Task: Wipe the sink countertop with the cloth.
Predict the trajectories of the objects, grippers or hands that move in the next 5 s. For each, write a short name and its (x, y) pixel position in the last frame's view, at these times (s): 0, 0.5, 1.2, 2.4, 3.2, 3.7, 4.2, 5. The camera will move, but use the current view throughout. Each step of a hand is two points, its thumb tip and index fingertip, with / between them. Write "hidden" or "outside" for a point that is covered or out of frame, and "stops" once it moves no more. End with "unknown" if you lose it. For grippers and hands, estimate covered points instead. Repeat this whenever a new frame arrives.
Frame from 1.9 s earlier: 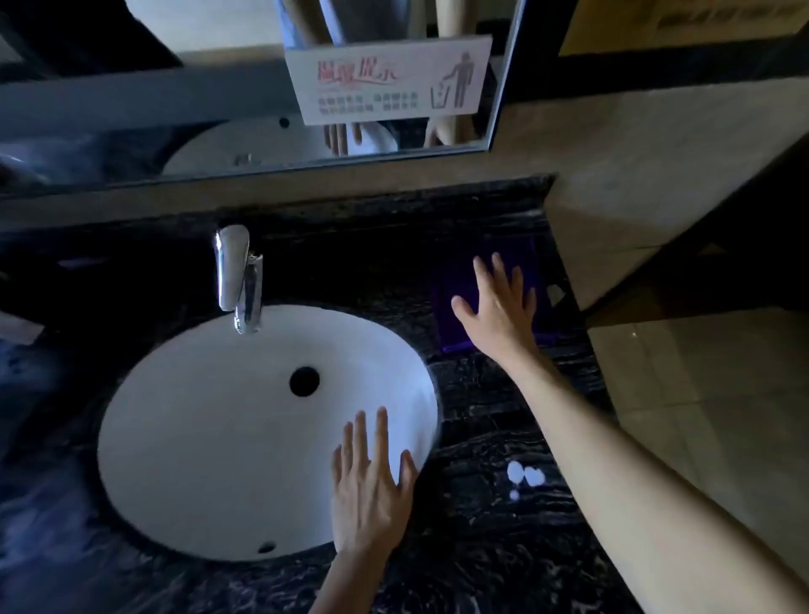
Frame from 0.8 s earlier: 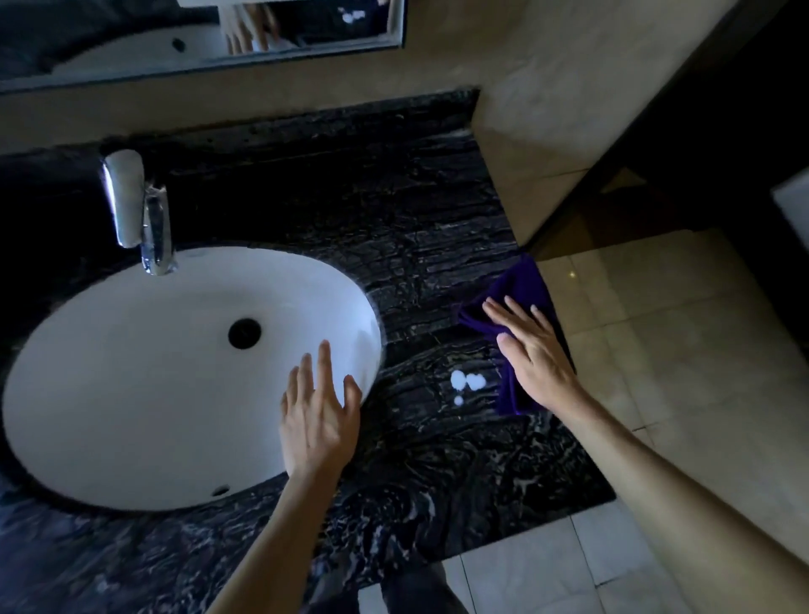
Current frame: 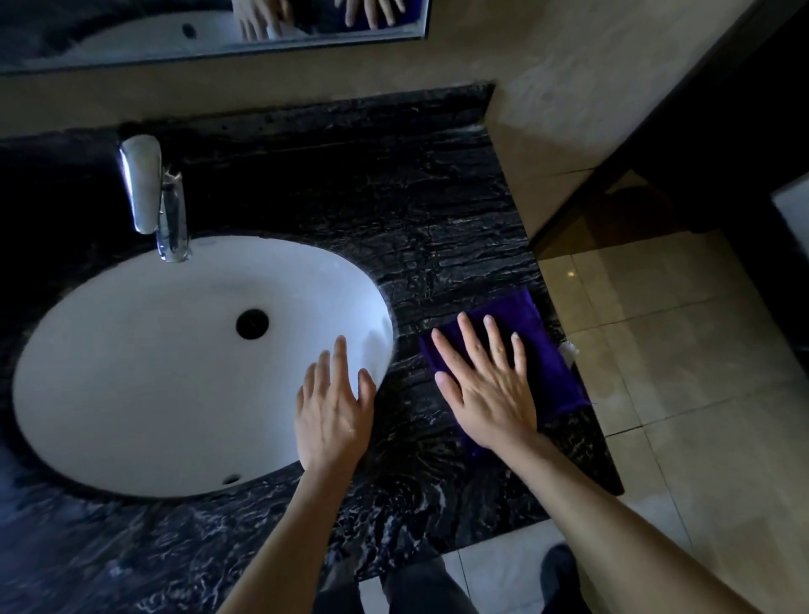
purple cloth: (506, 373) (459, 393) (459, 403) (368, 496) (306, 542) (70, 571) outside outside
left hand: (363, 371)/(337, 339) (348, 373)/(334, 352) (307, 431)/(291, 412) (208, 479)/(201, 451) (111, 512)/(108, 479) outside outside outside
right hand: (443, 374)/(444, 331) (397, 413)/(393, 369) (415, 418)/(398, 371) (315, 503)/(329, 445) (265, 526)/(292, 469) outside/(8, 568) outside outside

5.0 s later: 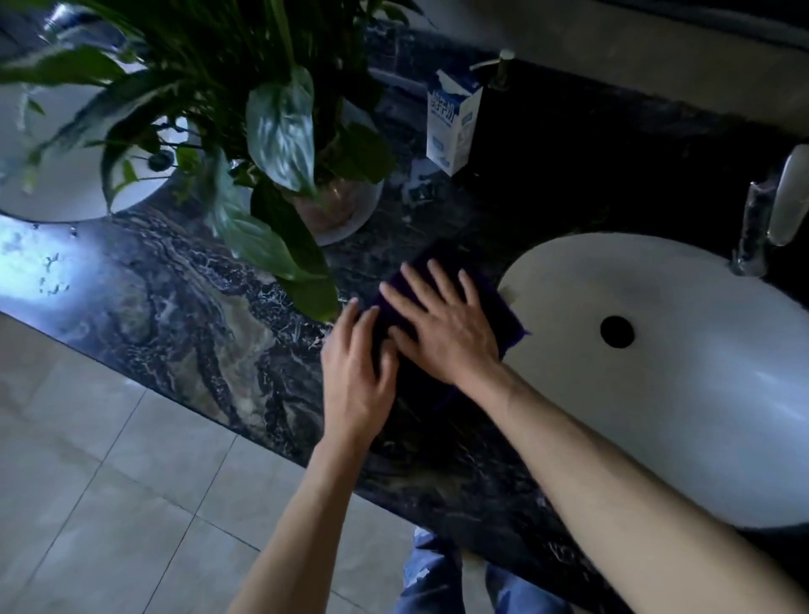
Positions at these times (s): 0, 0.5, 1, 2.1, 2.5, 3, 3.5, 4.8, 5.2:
purple cloth: (442, 323) (460, 343) (489, 412) (603, 213) (631, 208) (569, 217) (647, 214) (431, 189) (445, 224)
left hand: (385, 338)/(373, 306) (419, 321)/(396, 290) (418, 320)/(400, 293) (486, 243)/(463, 210) (490, 248)/(473, 214) (489, 247)/(473, 216) (491, 246)/(474, 214) (436, 248)/(398, 217) (426, 240)/(388, 214)
right hand: (394, 328)/(390, 284) (430, 340)/(430, 296) (433, 436)/(424, 384) (564, 196)/(582, 169) (586, 185)/(597, 154) (511, 193)/(523, 164) (613, 183)/(636, 160) (381, 205)/(377, 165) (397, 239)/(397, 196)

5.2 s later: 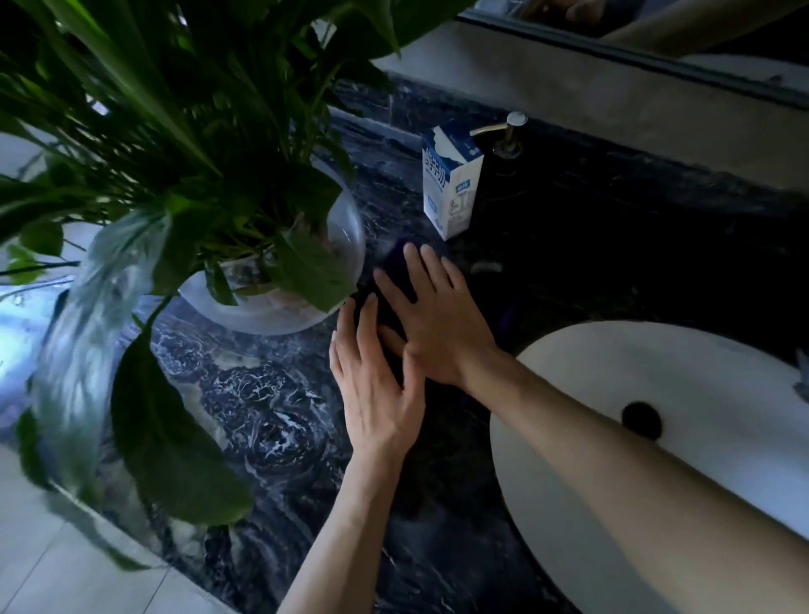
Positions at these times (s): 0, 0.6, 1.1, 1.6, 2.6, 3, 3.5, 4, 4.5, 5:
purple cloth: (437, 304) (427, 296) (461, 534) outside outside outside outside outside outside outside
left hand: (408, 337)/(367, 297) (409, 335)/(379, 294) (385, 426)/(377, 382) (607, 585)/(586, 516) outside outside outside outside outside outside
right hand: (379, 322)/(382, 268) (370, 306)/(368, 261) (386, 532)/(398, 459) outside outside outside outside outside outside outside

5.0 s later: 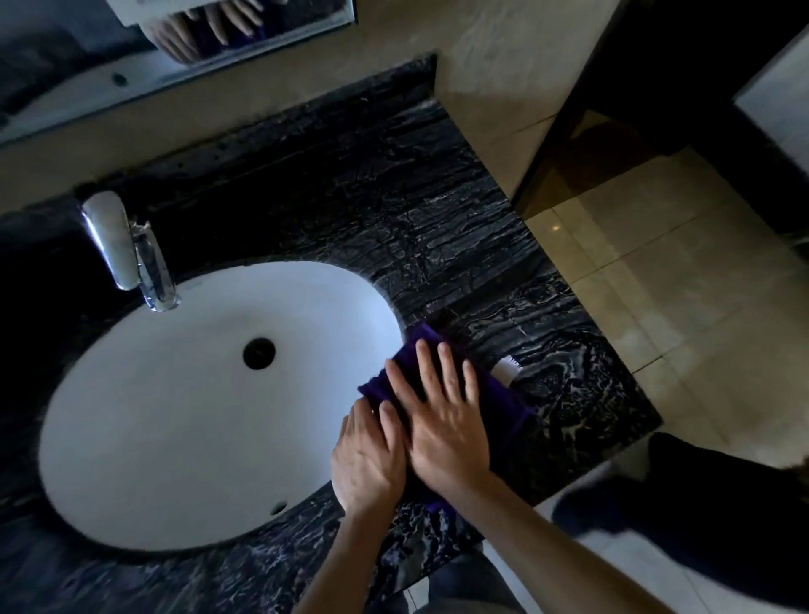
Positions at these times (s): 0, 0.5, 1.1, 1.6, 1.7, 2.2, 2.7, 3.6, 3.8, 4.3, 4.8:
purple cloth: (445, 411) (519, 267) (438, 282) (530, 324) (530, 317) (442, 151) (418, 249) (389, 239) (351, 194) (363, 244) (329, 235)
left hand: (383, 402)/(382, 424) (393, 396)/(387, 390) (397, 362)/(385, 365) (437, 306)/(376, 292) (438, 304)/(371, 290) (437, 296)/(369, 284) (451, 296)/(372, 286) (427, 328)/(379, 314) (429, 330)/(383, 318) (147, 332)/(119, 334) (106, 273)/(64, 261)
right hand: (398, 411)/(397, 363) (479, 250)/(496, 218) (391, 287)/(381, 248) (483, 322)/(491, 282) (484, 315)/(492, 275) (407, 140)/(418, 109) (386, 275)/(361, 238) (350, 261)/(329, 227) (298, 206)/(290, 176) (320, 256)/(315, 218) (271, 233)/(286, 197)

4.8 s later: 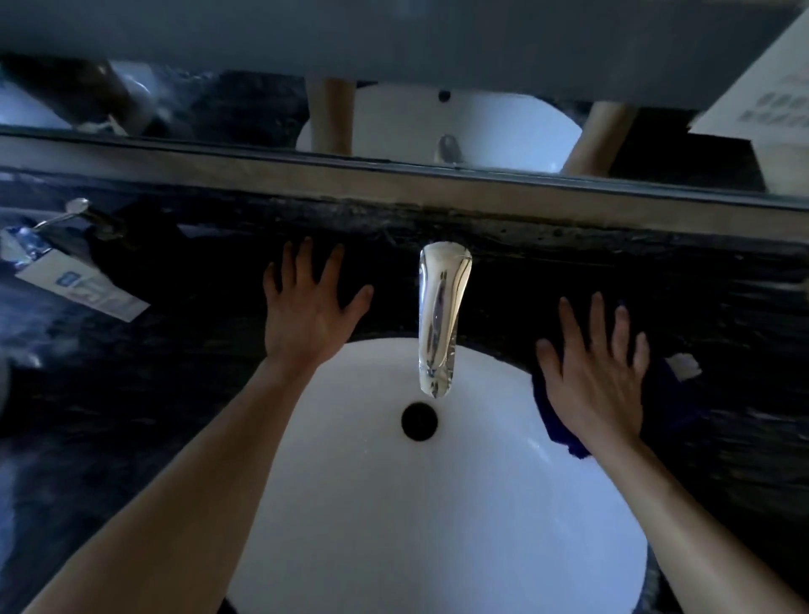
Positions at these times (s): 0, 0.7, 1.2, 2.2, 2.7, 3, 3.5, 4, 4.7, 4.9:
purple cloth: (612, 386) (628, 381) (635, 370) (549, 341) (702, 500) (718, 602) (695, 355) outside (718, 530) outside
left hand: (363, 289)/(331, 253) (369, 294)/(339, 257) (361, 290)/(339, 256) (360, 290)/(340, 256) (419, 378)/(386, 350) outside/(630, 514) outside/(660, 519) outside/(647, 513) outside/(600, 591) outside/(598, 598)
right hand: (546, 343)/(572, 307) (591, 331)/(623, 298) (593, 325)/(608, 292) (500, 306)/(526, 272) (666, 472)/(681, 423) (641, 603)/(646, 534) (654, 326)/(649, 287) (801, 505)/(808, 453) (654, 502)/(673, 448) outside

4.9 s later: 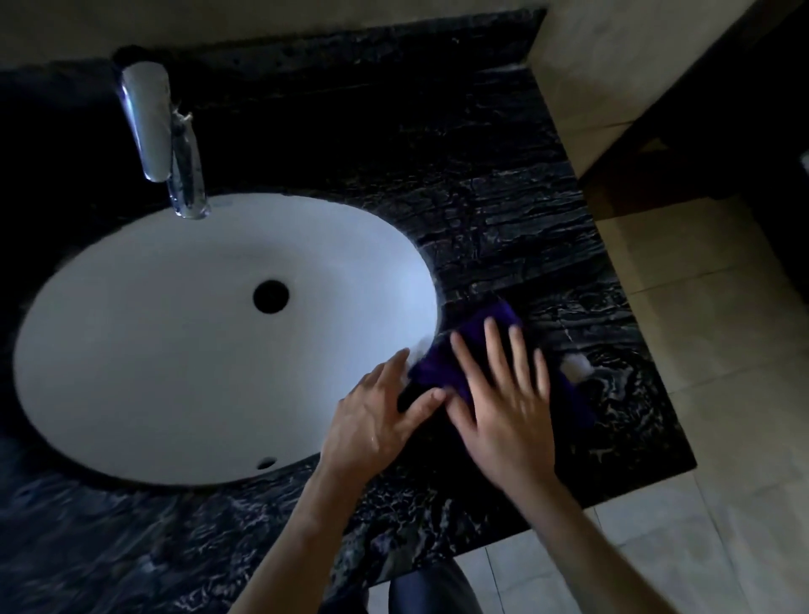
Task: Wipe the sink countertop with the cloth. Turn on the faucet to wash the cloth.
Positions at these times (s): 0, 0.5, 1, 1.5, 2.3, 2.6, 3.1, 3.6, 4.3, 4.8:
purple cloth: (503, 386) (488, 277) (489, 268) (480, 279) (481, 279) (475, 284) (375, 279) (235, 268) (260, 249) (272, 243)
chrome faucet lever handle: (147, 119) (147, 119) (147, 119) (159, 125) (154, 103) (160, 110) stops
left hand: (442, 390)/(408, 346) (434, 373)/(405, 341) (214, 243)/(235, 248) (160, 164)/(194, 175) (139, 124)/(159, 129) (159, 183)/(165, 185) (248, 317)/(256, 318) (190, 268)/(205, 263) (210, 257)/(203, 239) (230, 267)/(233, 241)
right hand: (451, 389)/(465, 338) (437, 265)/(454, 218) (437, 262)/(455, 216) (438, 259)/(456, 214) (436, 255)/(455, 214) (419, 284)/(467, 240) (369, 277)/(368, 246) (271, 230)/(261, 232) (319, 220)/(308, 207) (316, 237)/(312, 189)

